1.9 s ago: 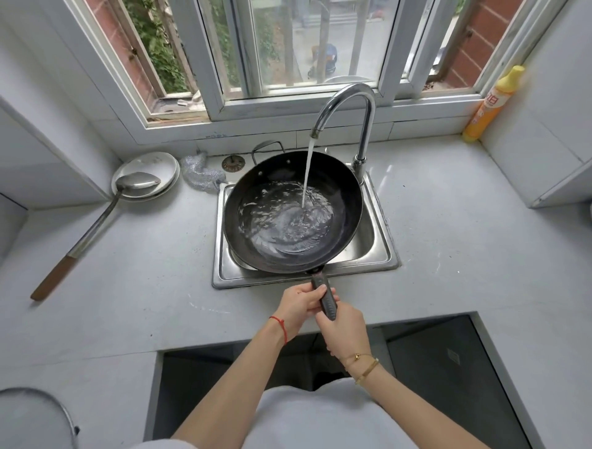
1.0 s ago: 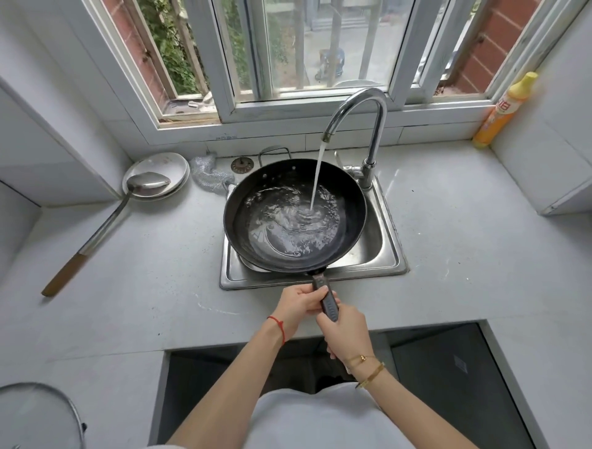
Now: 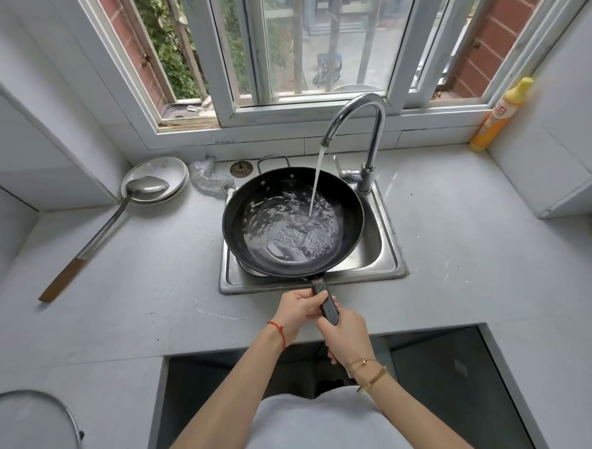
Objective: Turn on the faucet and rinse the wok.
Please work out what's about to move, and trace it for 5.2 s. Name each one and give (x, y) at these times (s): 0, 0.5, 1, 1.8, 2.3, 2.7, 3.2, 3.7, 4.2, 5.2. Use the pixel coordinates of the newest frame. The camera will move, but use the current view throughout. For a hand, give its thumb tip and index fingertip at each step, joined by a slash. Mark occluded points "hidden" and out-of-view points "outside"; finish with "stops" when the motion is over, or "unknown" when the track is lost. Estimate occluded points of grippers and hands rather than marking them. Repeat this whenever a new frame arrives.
black wok with long handle: (293, 222) (281, 217) (266, 210) (253, 192) (278, 189) (285, 195) (283, 204) (296, 209) (313, 196) (311, 187)
left hand: (327, 295)/(333, 298) (324, 297)/(327, 299) (306, 288)/(301, 298) (295, 271)/(291, 282) (307, 268)/(308, 279) (310, 276)/(312, 286) (310, 284)/(313, 291) (316, 285)/(318, 294) (330, 267)/(332, 274) (325, 255)/(327, 262)
right hand: (323, 319)/(323, 330) (321, 319)/(322, 329) (296, 312)/(303, 323) (283, 299)/(301, 310) (288, 296)/(302, 307) (293, 300)/(297, 315) (298, 303)/(299, 318) (306, 301)/(305, 321) (321, 283)/(319, 302) (317, 270)/(314, 290)

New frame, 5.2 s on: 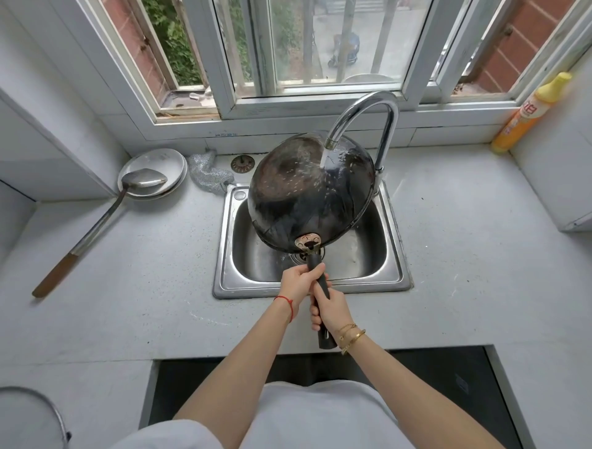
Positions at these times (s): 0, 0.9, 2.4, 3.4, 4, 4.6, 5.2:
black wok with long handle: (312, 192) (309, 202) (306, 198) (311, 201) (302, 206) (311, 206) (300, 196)
left hand: (323, 266)/(326, 273) (322, 279)/(324, 286) (321, 276)/(323, 281) (327, 280)/(328, 285) (322, 282)/(323, 288) (328, 285)/(330, 290) (318, 272)/(320, 278)
right hand: (314, 281)/(310, 303) (311, 294)/(308, 317) (311, 290)/(308, 313) (316, 295)/(312, 319) (311, 299)/(308, 322) (316, 300)/(313, 324) (309, 287)/(307, 309)

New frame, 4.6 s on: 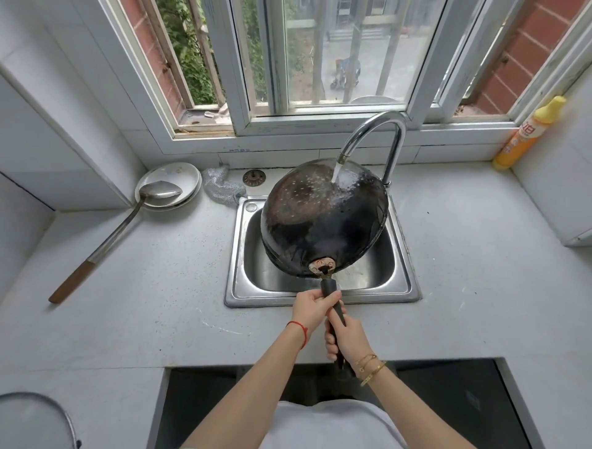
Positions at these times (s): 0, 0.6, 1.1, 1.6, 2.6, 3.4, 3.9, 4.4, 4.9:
black wok with long handle: (324, 217) (313, 207) (315, 217) (319, 221) (285, 209) (320, 213) (309, 227) (313, 237) (313, 238)
left hand: (341, 293)/(342, 299) (331, 280)/(332, 287) (334, 293)/(336, 297) (339, 299)/(343, 305) (329, 293)/(340, 297) (340, 294)/(355, 301) (338, 317)/(341, 315) (335, 329)/(337, 326) (332, 330)/(335, 328)
right hand: (329, 308)/(326, 332) (322, 295)/(320, 317) (325, 308)/(324, 331) (331, 315)/(329, 338) (329, 309)/(334, 310) (337, 312)/(345, 318) (321, 325)/(331, 329) (320, 335)/(329, 342) (322, 334)/(327, 341)

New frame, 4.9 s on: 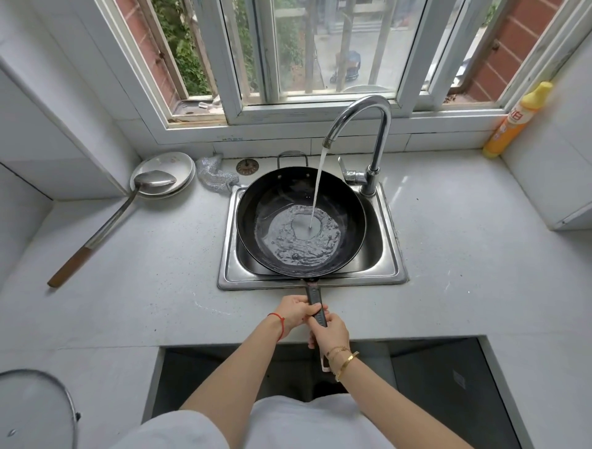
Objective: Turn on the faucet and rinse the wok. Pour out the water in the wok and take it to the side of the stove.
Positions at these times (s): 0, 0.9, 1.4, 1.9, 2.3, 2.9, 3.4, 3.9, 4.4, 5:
black wok with long handle: (302, 222) (301, 221) (302, 219) (303, 219) (303, 219) (303, 219) (300, 222) (299, 217) (279, 208) (297, 205)
left hand: (319, 309)/(322, 307) (321, 308)/(322, 310) (326, 308)/(318, 313) (325, 306)/(320, 313) (323, 308)/(321, 311) (319, 298)/(325, 301) (318, 300)/(325, 301) (324, 297)/(331, 294) (321, 291)/(324, 292) (325, 288)/(332, 285)
right hand: (310, 314)/(315, 320) (326, 248)/(330, 265) (358, 170)/(335, 177) (361, 165)/(336, 165) (369, 169)/(347, 173) (315, 304)/(326, 315) (308, 311)/(307, 324) (313, 310)/(314, 320) (310, 307)/(312, 318) (314, 304)/(313, 312)

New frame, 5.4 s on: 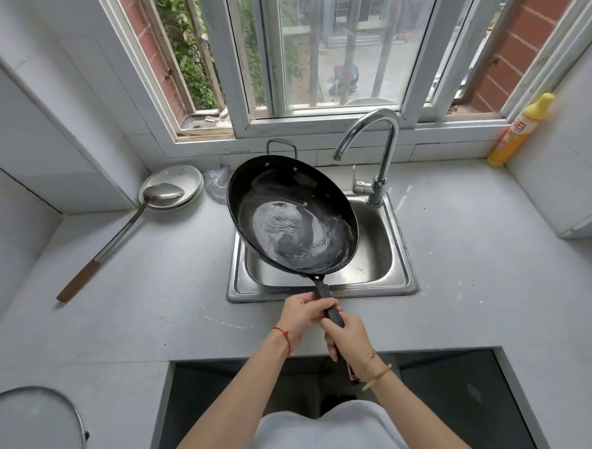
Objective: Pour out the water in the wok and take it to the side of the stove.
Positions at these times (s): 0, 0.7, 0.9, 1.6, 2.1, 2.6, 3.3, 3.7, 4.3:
black wok with long handle: (292, 216) (277, 198) (270, 192) (284, 194) (284, 191) (282, 192) (285, 192) (287, 192) (280, 185)
left hand: (335, 303)/(336, 301) (316, 289)/(304, 302) (310, 283)/(301, 294) (302, 277)/(296, 282) (301, 278)/(293, 279) (301, 280)/(293, 282) (303, 279)/(295, 281) (306, 278)/(297, 278) (308, 273)/(300, 275)
right hand: (323, 322)/(326, 331) (300, 309)/(315, 319) (293, 304)/(307, 315) (277, 298)/(295, 310) (276, 301)/(295, 313) (275, 305)/(294, 315) (279, 303)/(297, 314) (283, 302)/(301, 313) (286, 294)/(305, 307)

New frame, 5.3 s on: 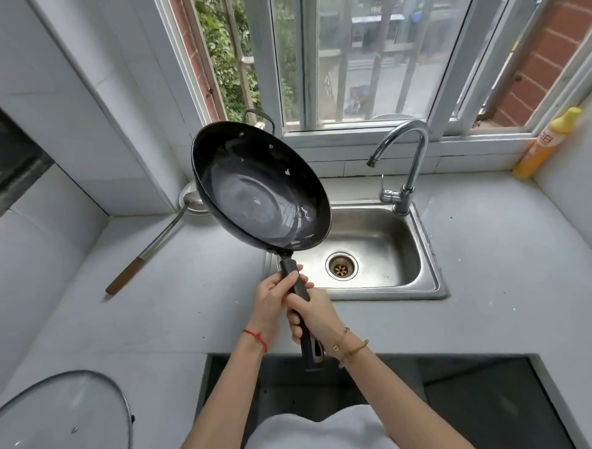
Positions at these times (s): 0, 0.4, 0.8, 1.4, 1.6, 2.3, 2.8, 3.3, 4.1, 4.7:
black wok with long handle: (261, 187) (245, 182) (324, 181) outside outside hidden hidden hidden hidden hidden
left hand: (296, 274)/(304, 270) (287, 298)/(301, 293) (355, 339)/(371, 334) outside outside outside unknown
right hand: (285, 300)/(289, 311) (273, 326)/(273, 340) (334, 366)/(333, 389) outside outside outside unknown

